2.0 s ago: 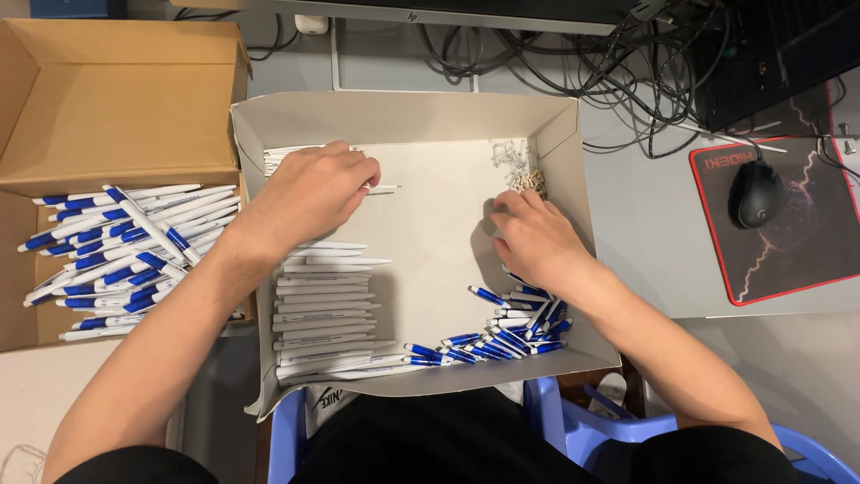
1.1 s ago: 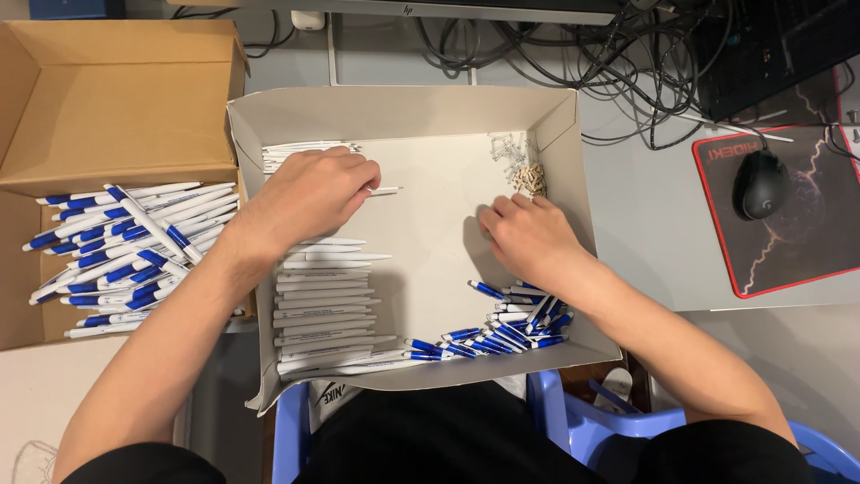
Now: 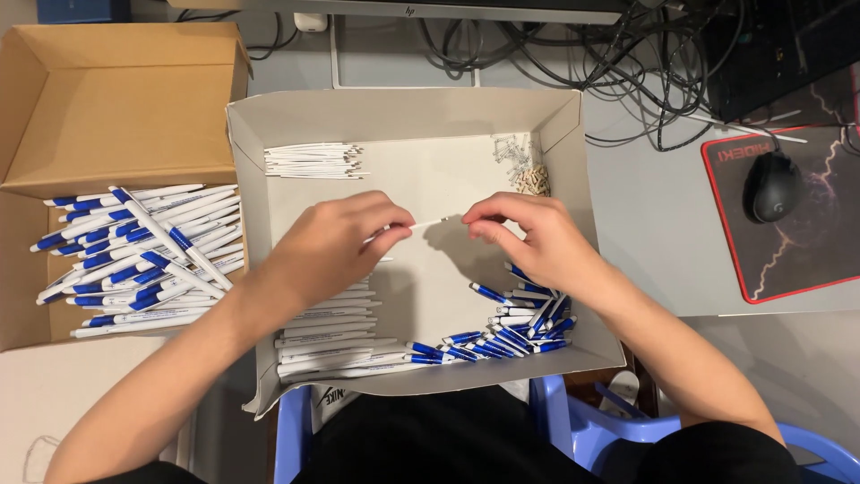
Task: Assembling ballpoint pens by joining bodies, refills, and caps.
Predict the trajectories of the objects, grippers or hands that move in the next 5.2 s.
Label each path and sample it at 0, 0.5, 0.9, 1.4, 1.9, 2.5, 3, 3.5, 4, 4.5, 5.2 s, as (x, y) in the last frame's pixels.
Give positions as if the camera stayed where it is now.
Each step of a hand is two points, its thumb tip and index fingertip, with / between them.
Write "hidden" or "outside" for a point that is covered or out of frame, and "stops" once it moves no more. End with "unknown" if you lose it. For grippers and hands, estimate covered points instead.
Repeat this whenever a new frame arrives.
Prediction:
thin white ink refill: (414, 226) (434, 239) (436, 241) (448, 232) (441, 234) (453, 225) (514, 214) (533, 219) (512, 226) (483, 237) hidden
white pen barrel: hidden hidden hidden hidden hidden (336, 241) (377, 208) (405, 223) (417, 236) (417, 244) (382, 232)
left hand: (403, 229)/(410, 230) (414, 239)/(413, 247) (419, 238)/(416, 246) (419, 242)/(414, 251) (430, 255)/(425, 217) (329, 241)/(332, 239) (364, 224)/(365, 208) (395, 229)/(416, 221) (403, 241)/(427, 236) (406, 255)/(429, 248) (379, 249)/(392, 240)
right hand: (474, 224)/(463, 226) (469, 238)/(457, 233) (470, 240)/(456, 233) (474, 236)/(461, 228) (472, 234)/(454, 232) (476, 222)/(472, 225) (483, 221)/(476, 221) (485, 223)/(482, 219) (472, 231)/(468, 233) (464, 243)/(439, 226) (479, 301)/(492, 284)

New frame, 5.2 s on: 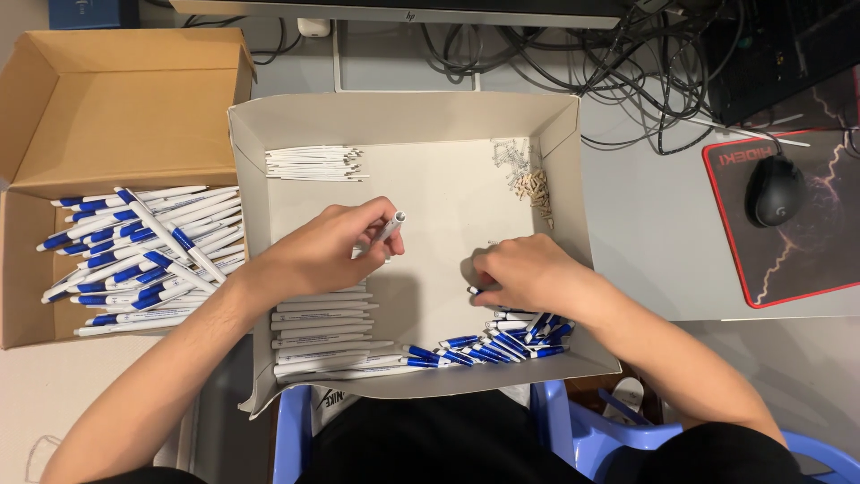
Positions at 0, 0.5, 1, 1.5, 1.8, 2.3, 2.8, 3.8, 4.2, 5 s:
white pen barrel: (382, 234) (377, 220) (397, 237) (374, 196) (381, 196) (386, 200) (389, 201) (396, 212) (397, 216) (381, 209)
blue and white pen cap: (478, 289) (457, 245) (440, 251) (391, 211) (394, 212) (396, 215) (399, 218) (411, 247) (411, 247) (415, 238)
left hand: (379, 251)/(392, 243) (380, 247)/(375, 243) (435, 259)/(398, 263) (390, 218)/(372, 227) (392, 222)/(375, 229) (395, 226)/(378, 228) (402, 228)/(383, 230) (421, 255)/(390, 243) (420, 257)/(390, 245) (415, 238)/(378, 235)
right hand: (478, 304)/(492, 288) (469, 252)/(459, 237) (452, 254)/(439, 244) (525, 191)/(526, 189) (528, 197)/(526, 189) (525, 193)/(521, 188) (511, 188)/(509, 184) (433, 238)/(417, 243) (428, 244)/(415, 247) (423, 263)/(425, 228)

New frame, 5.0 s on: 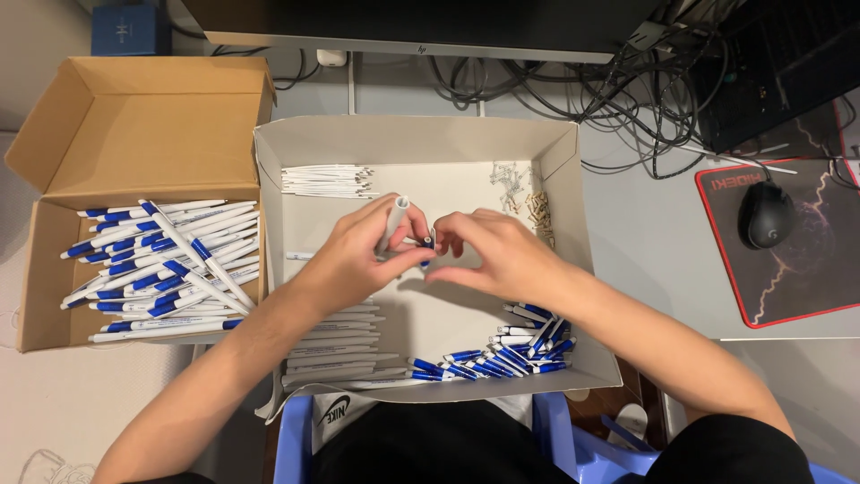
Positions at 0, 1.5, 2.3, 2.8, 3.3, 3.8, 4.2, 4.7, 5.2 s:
white pen barrel: (394, 222) (420, 236) (423, 241) (428, 249) (438, 254) (428, 255) (437, 253) (431, 278) (432, 279)
blue and white pen cap: (426, 249) (480, 234) (476, 241) (472, 250) (468, 255) (469, 255) (471, 256) (463, 278) (468, 278)
left hand: (424, 250)/(390, 247) (413, 239)/(435, 229) (419, 245)/(435, 239) (425, 256)/(446, 235) (435, 259)/(436, 251) (436, 271)/(446, 247) (429, 258)/(431, 249) (430, 284)/(437, 269) (441, 292)/(447, 269)
right hand: (431, 274)/(434, 241) (475, 239)/(467, 225) (472, 244)/(460, 232) (466, 251)/(453, 244) (467, 250)/(470, 268) (469, 257)/(465, 264) (463, 267)/(451, 235) (469, 271)/(476, 293) (471, 280)/(473, 289)

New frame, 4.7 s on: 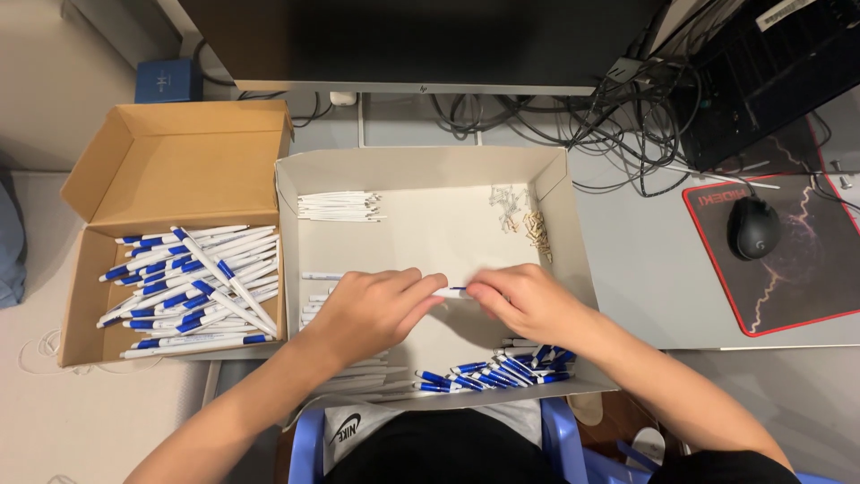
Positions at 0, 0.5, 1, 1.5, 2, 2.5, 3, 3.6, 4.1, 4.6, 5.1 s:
white pen barrel: (435, 292) (436, 292) (434, 291) (433, 287) (433, 284) (341, 249) (192, 270) hidden hidden hidden hidden
blue and white pen cap: (465, 290) (470, 291) (473, 290) (474, 285) (475, 283) (380, 192) (119, 265) hidden hidden hidden hidden
white pen barrel: (325, 276) (325, 276) (325, 276) (325, 276) (325, 276) (325, 276) (325, 276) (325, 276) (366, 282) (374, 274) hidden
left hand: (435, 296)/(441, 282) (445, 304)/(450, 283) (443, 298)/(444, 283) (439, 294)/(448, 278) (428, 286)/(436, 280) (359, 248)/(352, 234) (159, 281)/(164, 307) (264, 248)/(270, 226) (340, 280)/(352, 278) (358, 278)/(361, 274) (357, 212)/(355, 219)
right hand: (471, 285)/(478, 306) (473, 293)/(475, 303) (473, 292)/(467, 294) (472, 290)/(469, 290) (472, 289)/(472, 292) (509, 260)/(486, 257) (518, 242)/(502, 250) (532, 224)/(525, 228) (506, 260)/(503, 259) (505, 276)/(505, 277) (499, 276)/(501, 277)

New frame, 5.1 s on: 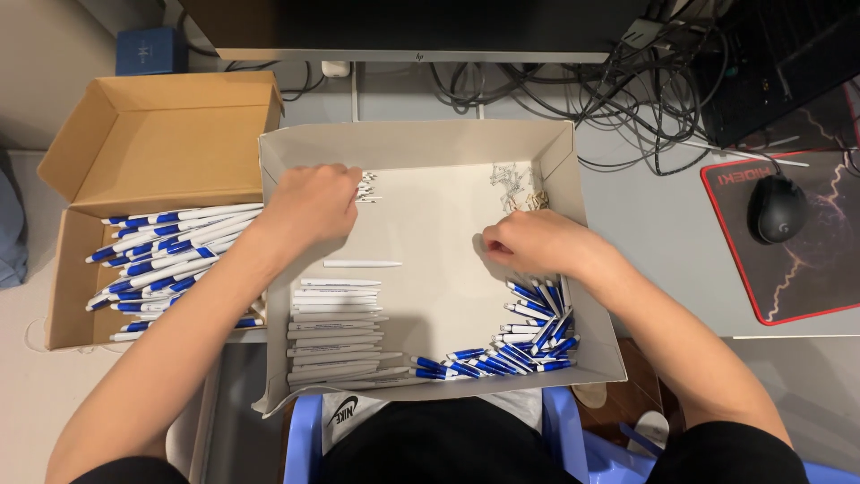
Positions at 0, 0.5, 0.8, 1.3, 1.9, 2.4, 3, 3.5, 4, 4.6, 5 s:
thin white ink refill: hidden hidden (372, 182) (428, 218) (460, 204) (434, 243) (432, 262) (426, 270) (501, 228) stops
white pen barrel: hidden hidden hidden (382, 212) (377, 209) (378, 243) (388, 250) (388, 245) (369, 202) (391, 222) (397, 223)
left hand: (348, 191)/(346, 198) (339, 203)/(336, 207) (368, 201)/(359, 198) (422, 226)/(425, 211) (393, 203)/(419, 198) (442, 230)/(446, 240) (450, 251)/(455, 252) (452, 261)/(450, 254) (391, 197)/(416, 188) (382, 224)/(389, 203) (384, 226)/(391, 207)
right hand: (497, 258)/(500, 259) (498, 260)/(500, 261) (499, 256)/(502, 261) (455, 244)/(446, 234) (470, 233)/(461, 239) (478, 227)/(454, 226) (469, 216)/(467, 206) (454, 240)/(448, 238) (491, 188)/(478, 191) (466, 218)/(453, 210) (471, 217)/(453, 210)

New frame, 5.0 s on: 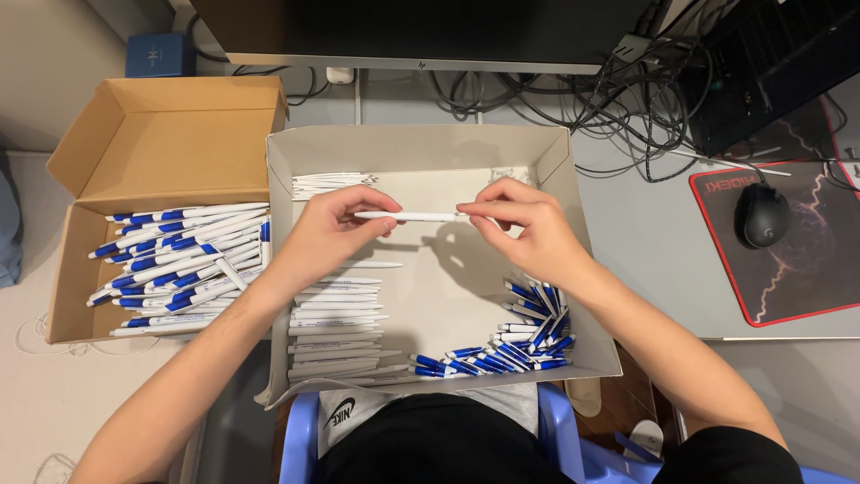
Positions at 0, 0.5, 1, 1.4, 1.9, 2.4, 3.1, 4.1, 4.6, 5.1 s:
thin white ink refill: (500, 223) (479, 233) hidden hidden hidden hidden hidden hidden hidden hidden
white pen barrel: (408, 216) (415, 240) (419, 240) (390, 220) (379, 227) (383, 245) (384, 253) (385, 254) (386, 254) (431, 245)
blue and white pen cap: hidden hidden (520, 293) (520, 293) (520, 293) (520, 293) (520, 293) (511, 280) (505, 258) (465, 238)
left hand: (391, 225)/(398, 207) (404, 251)/(423, 233) (406, 259)/(421, 247) (375, 251)/(391, 248) (383, 259)/(373, 249) (367, 279)/(372, 265) (361, 281)/(369, 273) (372, 285)/(371, 276) (379, 284)/(369, 277) (436, 262)/(424, 246)
right hand: (475, 217)/(458, 210) (460, 228)/(441, 216) (483, 228)/(458, 202) (483, 212)/(467, 196) (496, 217)/(485, 213) (522, 234)/(524, 227) (525, 238)/(520, 224) (504, 288)/(514, 282) (499, 273)/(503, 271) (476, 210)/(463, 214)

